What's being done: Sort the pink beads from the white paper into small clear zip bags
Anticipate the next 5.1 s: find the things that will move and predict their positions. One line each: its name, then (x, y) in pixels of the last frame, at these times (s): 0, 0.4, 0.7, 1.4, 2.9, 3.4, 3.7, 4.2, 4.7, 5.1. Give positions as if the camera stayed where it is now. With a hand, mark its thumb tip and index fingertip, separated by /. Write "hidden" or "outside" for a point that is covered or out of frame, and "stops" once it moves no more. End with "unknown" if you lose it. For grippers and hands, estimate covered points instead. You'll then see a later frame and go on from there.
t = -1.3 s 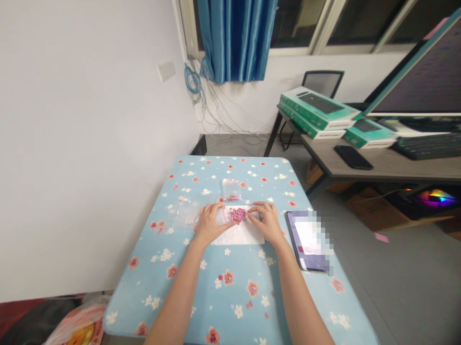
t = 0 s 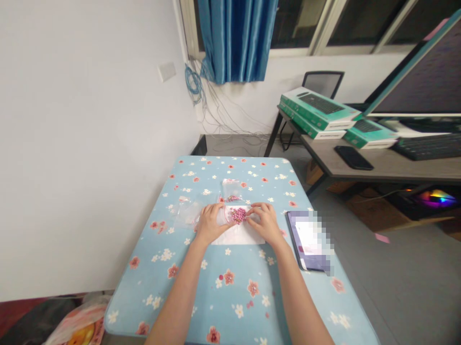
right hand: (248, 217)/(246, 216) (246, 220)/(245, 219) (246, 216)/(245, 215) (234, 216)/(232, 216) (234, 224)/(233, 222) (239, 214)/(238, 214) (233, 217)/(232, 217) (241, 215)/(239, 213) (238, 221)/(239, 220) (238, 221)/(238, 220)

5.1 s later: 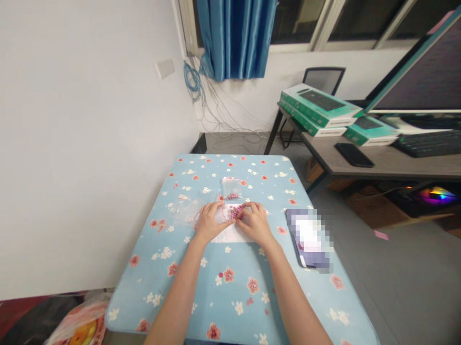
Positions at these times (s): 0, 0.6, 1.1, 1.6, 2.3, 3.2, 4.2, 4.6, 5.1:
small clear zip bag: (219, 214) (219, 213) (219, 213) (219, 214) (219, 214) (223, 218) (228, 218) (228, 221) (227, 222)
left hand: (232, 220)/(224, 206) (232, 220)/(224, 206) (233, 220)/(224, 206) (233, 222)/(225, 207) (228, 219)/(223, 205) (219, 208)/(218, 209) (226, 212)/(223, 213) (229, 215)/(227, 219) (229, 217)/(229, 218)
right hand: (238, 219)/(238, 218) (236, 217)/(236, 215) (235, 217)/(235, 216) (239, 209)/(238, 208) (228, 221)/(232, 218) (230, 218)/(230, 216) (236, 212)/(235, 220) (233, 215)/(231, 219) (232, 215)/(231, 218)

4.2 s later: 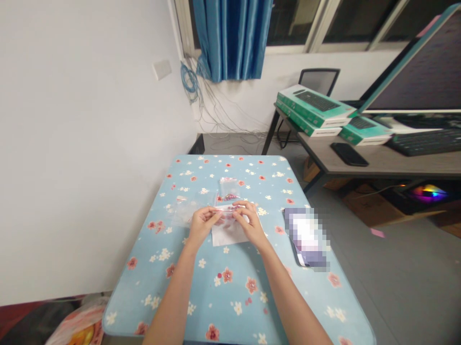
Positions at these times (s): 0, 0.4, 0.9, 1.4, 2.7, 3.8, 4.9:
small clear zip bag: (225, 218) (226, 221) (225, 222) (227, 222) (227, 218) (229, 184) (228, 187)
left hand: (224, 212)/(221, 214) (227, 216)/(225, 220) (227, 217)/(227, 219) (223, 214)/(222, 218) (221, 212)/(224, 215) (225, 175)/(224, 177) (214, 211)/(216, 192)
right hand: (234, 212)/(233, 220) (231, 215)/(229, 219) (230, 216)/(229, 219) (234, 214)/(232, 215) (235, 212)/(233, 216) (235, 175)/(235, 179) (219, 205)/(216, 202)

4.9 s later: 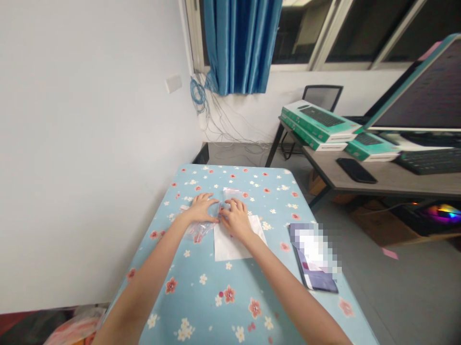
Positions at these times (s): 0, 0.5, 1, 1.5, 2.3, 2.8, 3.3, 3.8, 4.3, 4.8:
small clear zip bag: (210, 212) (209, 207) (218, 225) (218, 227) stops
left hand: (217, 223)/(219, 202) (216, 217)/(215, 197) (232, 233)/(223, 213) (232, 233)/(224, 215) (232, 233)/(224, 216) (232, 234)/(225, 216) (233, 235)/(227, 216) (232, 233)/(224, 215) (232, 233)/(224, 216) (234, 237)/(227, 217)
right hand: (222, 216)/(220, 214) (221, 211)/(216, 207) (243, 227)/(238, 224) (249, 225)/(247, 221) (248, 227)/(246, 225) (248, 222)/(247, 220) (236, 228)/(234, 224) (247, 234)/(248, 232) (247, 233)/(247, 233) (239, 229)/(239, 229)

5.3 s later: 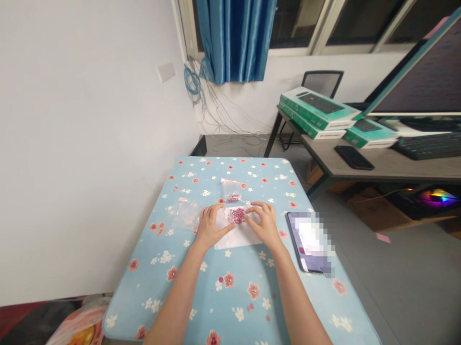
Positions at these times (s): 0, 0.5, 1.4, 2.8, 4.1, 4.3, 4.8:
right hand: (247, 216)/(245, 214) (245, 221)/(246, 221) (234, 220)/(232, 219) (235, 218)/(234, 217) (246, 218)/(244, 216) (245, 215)/(245, 214) (235, 217)/(233, 216)

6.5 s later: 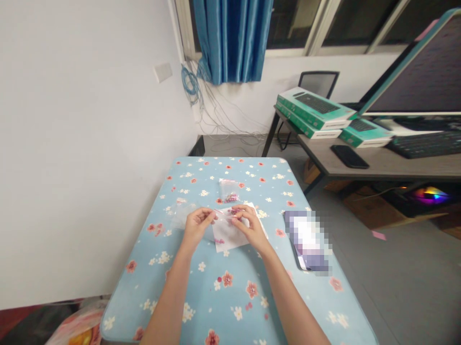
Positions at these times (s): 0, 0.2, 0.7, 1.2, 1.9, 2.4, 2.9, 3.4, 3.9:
small clear zip bag: (222, 226) (222, 221) (213, 216) (212, 216) (214, 217) (213, 216) (216, 217) (219, 219) (221, 219)
left hand: (216, 213)/(215, 216) (218, 214)/(216, 215) (204, 207)/(205, 209) (203, 207)/(203, 209) (206, 208)/(206, 210) (206, 207)/(206, 209) (208, 209)/(208, 210) (213, 212)/(211, 212) (211, 211)/(210, 211)
right hand: (232, 219)/(233, 223) (233, 218)/(234, 221) (233, 215)/(234, 213) (232, 216)/(231, 213) (230, 216)/(230, 214) (229, 217)/(229, 214) (228, 207)/(227, 206) (223, 212)/(222, 212) (230, 212)/(229, 214)

